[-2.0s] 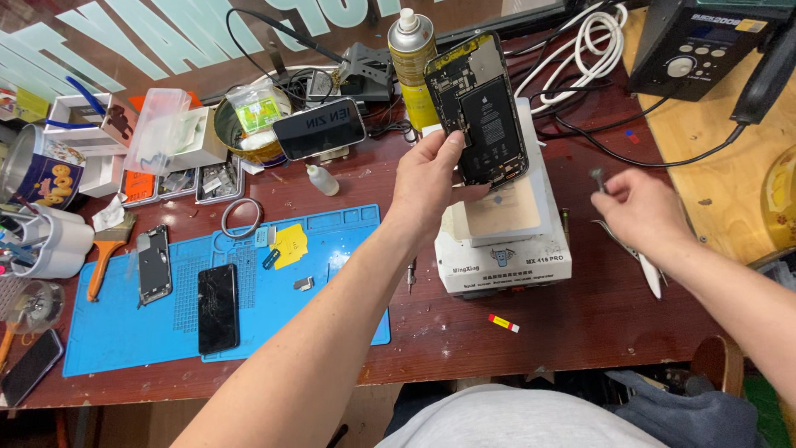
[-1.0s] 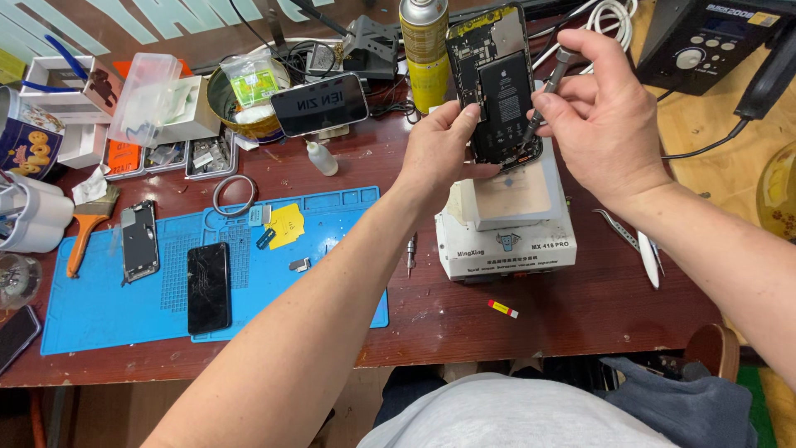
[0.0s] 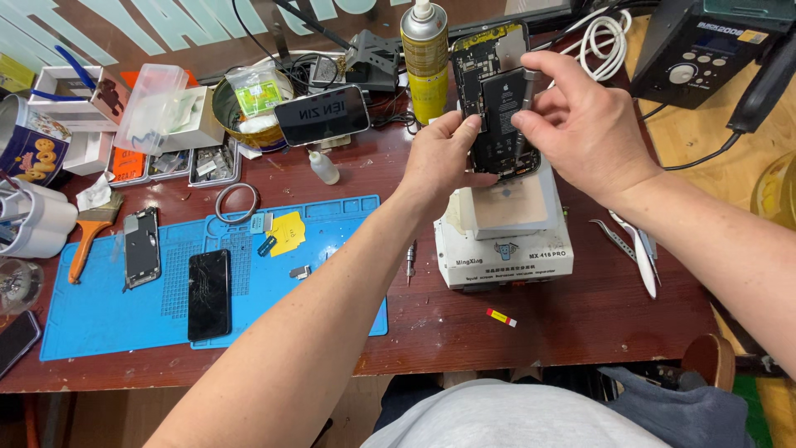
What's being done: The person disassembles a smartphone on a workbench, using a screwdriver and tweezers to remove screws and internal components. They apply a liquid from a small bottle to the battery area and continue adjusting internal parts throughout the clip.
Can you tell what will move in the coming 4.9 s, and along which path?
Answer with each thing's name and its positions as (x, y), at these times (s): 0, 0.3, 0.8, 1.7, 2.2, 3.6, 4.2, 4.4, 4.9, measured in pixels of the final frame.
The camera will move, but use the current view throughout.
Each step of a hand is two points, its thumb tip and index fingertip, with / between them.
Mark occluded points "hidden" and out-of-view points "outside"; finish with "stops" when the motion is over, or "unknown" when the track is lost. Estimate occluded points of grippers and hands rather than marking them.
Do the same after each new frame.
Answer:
opened smartphone with exposed battery: (496, 102) (497, 103) (501, 101) (503, 103) (501, 102) (501, 104) (498, 103) (492, 117) (488, 115)
gray precision screwdriver: (525, 113) (520, 116) (521, 114) (523, 115) (526, 114) (525, 114) (534, 105) (565, 83) (531, 128)
left hand: (477, 117)/(490, 122) (478, 117)/(491, 122) (479, 117)/(493, 125) (482, 114)/(494, 124) (482, 115)/(493, 125) (481, 114)/(492, 126) (478, 113)/(489, 124) (475, 118)/(485, 130) (467, 128)/(480, 139)
right hand: (518, 118)/(526, 60) (508, 121)/(516, 68) (509, 120)/(520, 72) (514, 113)/(517, 68) (519, 110)/(523, 66) (519, 108)/(512, 58) (530, 107)/(535, 53) (556, 87)/(579, 28) (530, 132)/(542, 73)

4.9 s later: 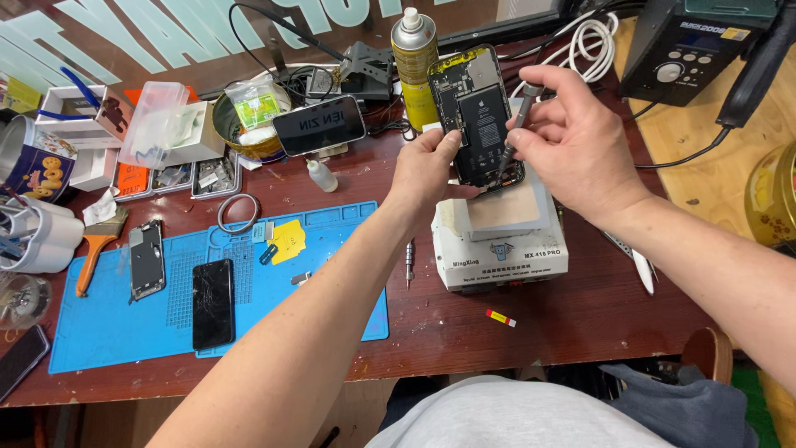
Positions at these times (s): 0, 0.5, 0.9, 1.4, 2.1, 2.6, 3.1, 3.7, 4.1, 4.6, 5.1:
opened smartphone with exposed battery: (476, 119) (477, 121) (476, 123) (478, 124) (490, 143) (492, 155) stops
gray precision screwdriver: (516, 129) (497, 140) (502, 140) (503, 136) (590, 142) (552, 169) (530, 185) (529, 181) (528, 180) (527, 178) (521, 180)
left hand: (457, 133)/(470, 143) (461, 132)/(475, 142) (459, 132)/(473, 142) (460, 133)/(473, 142) (468, 139)/(482, 154) (472, 160)/(461, 157) (476, 203)/(474, 189) (487, 221)/(486, 212) (481, 211)/(483, 209) (482, 205)/(480, 204) (479, 207)/(479, 203)
right hand: (515, 133)/(524, 76) (494, 145)/(495, 88) (499, 144)/(502, 89) (501, 141)/(504, 86) (582, 138)/(571, 128) (528, 186)/(530, 177) (515, 204)/(515, 189) (516, 203)/(513, 192) (514, 203)/(512, 193) (508, 207)/(513, 195) (508, 205)/(507, 194)

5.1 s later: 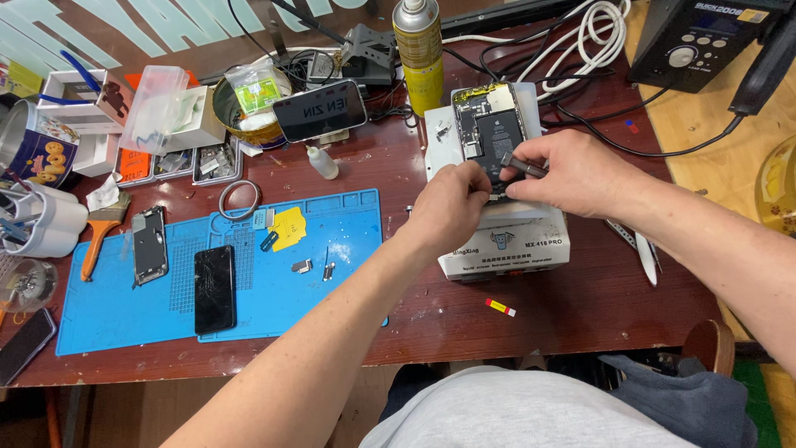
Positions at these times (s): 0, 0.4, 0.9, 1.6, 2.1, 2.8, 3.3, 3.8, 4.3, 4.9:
gray precision screwdriver: (526, 167) (506, 185) (504, 180) (503, 181) (508, 181) (511, 179) (516, 177) (517, 176) (510, 179) (507, 176)
left hand: (482, 195)/(483, 191) (477, 206)/(467, 181) (478, 210)/(474, 186) (477, 208)/(480, 204) (480, 205)/(482, 203) (485, 198)/(482, 196) stops
right hand: (512, 193)/(511, 182) (498, 206)/(489, 183) (500, 208)/(497, 196) (495, 206)/(501, 193) (498, 210)/(502, 194) (507, 198)/(499, 179) (512, 200)/(502, 184) (512, 200)/(505, 179) (509, 202)/(502, 184) (509, 202)/(504, 188)

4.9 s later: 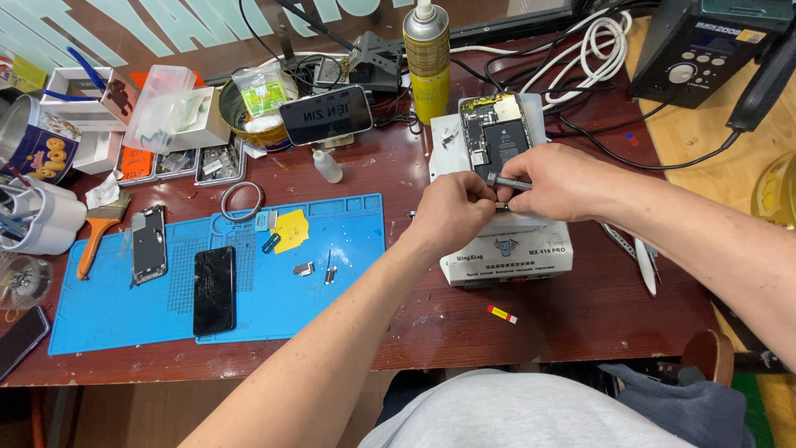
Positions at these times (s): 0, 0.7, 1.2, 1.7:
gray precision screwdriver: (512, 183) (571, 149) (573, 177) (556, 235)
right hand: (515, 209)/(509, 195) (541, 167)/(547, 160) (537, 192)/(537, 184) (531, 231)/(532, 220)

